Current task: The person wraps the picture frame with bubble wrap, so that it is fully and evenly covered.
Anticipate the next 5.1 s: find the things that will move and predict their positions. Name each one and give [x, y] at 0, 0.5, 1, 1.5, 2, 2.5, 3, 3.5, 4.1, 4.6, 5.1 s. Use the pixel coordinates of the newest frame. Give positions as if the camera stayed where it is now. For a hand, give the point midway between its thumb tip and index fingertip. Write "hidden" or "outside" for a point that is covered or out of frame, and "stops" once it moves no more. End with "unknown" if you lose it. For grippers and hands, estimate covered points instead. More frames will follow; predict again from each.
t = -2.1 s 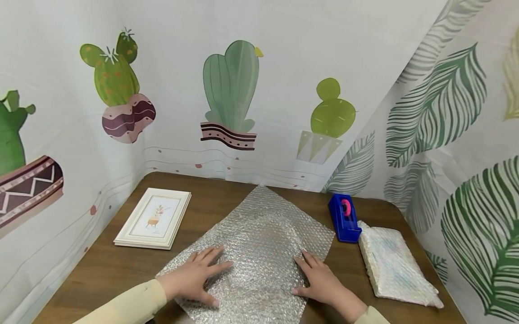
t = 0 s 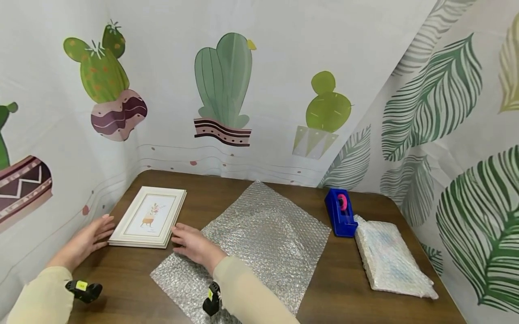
white picture frame: [149, 216] [150, 217] [147, 219] [150, 214] [190, 212] [232, 227] [254, 243] [258, 249] stops
left hand: [110, 217] [113, 228] [116, 235] [119, 232] [155, 231] [202, 247] [225, 261] [232, 265] stops
right hand: [174, 227] [171, 236] [171, 237] [178, 232] [215, 236] [258, 248] [281, 267] [284, 271] [283, 273] [279, 271] [268, 306]

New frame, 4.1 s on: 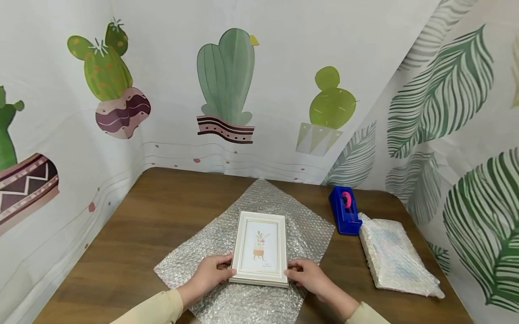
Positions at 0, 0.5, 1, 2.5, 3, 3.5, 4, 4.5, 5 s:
left hand: [236, 264] [236, 259] [238, 263] [238, 263] [239, 262] [236, 256] [238, 243] stops
right hand: [286, 270] [282, 269] [271, 303] outside [271, 315] [273, 274] [275, 261] [277, 255] [276, 260]

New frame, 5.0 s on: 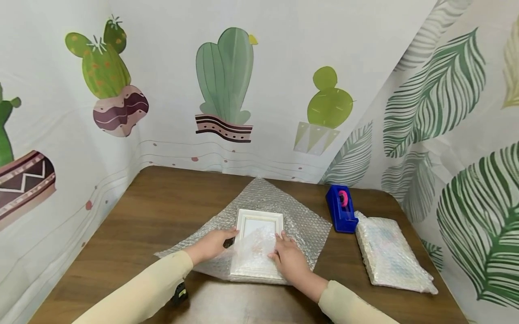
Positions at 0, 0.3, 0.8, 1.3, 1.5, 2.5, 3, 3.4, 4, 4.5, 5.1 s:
bubble wrap sheet: [254, 242] [254, 241] [254, 241] [255, 241] [255, 241] [254, 241] [255, 240] [256, 240] [257, 239] [274, 236] [276, 237]
left hand: [238, 241] [238, 238] [252, 278] [253, 277] [252, 278] [229, 265] [217, 282] [228, 270] [204, 243] [259, 253] [269, 257]
right hand: [274, 258] [274, 248] [273, 247] [261, 254] stops

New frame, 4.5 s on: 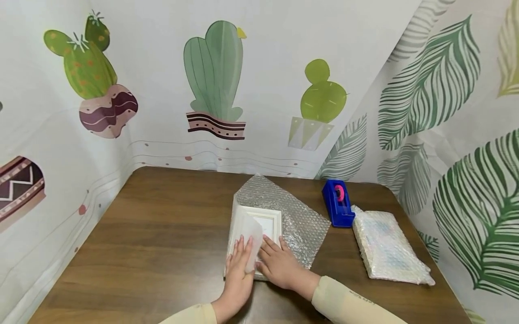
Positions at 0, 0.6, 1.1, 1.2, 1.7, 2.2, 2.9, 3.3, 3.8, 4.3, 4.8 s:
left hand: [255, 252] [266, 255] [263, 260] [261, 261] [259, 257] [260, 262] [261, 263] [262, 265] stops
right hand: [256, 256] [264, 259] [269, 255] [268, 263] [269, 265] [268, 266] [268, 266] [272, 243] [277, 189] [271, 186] [260, 185]

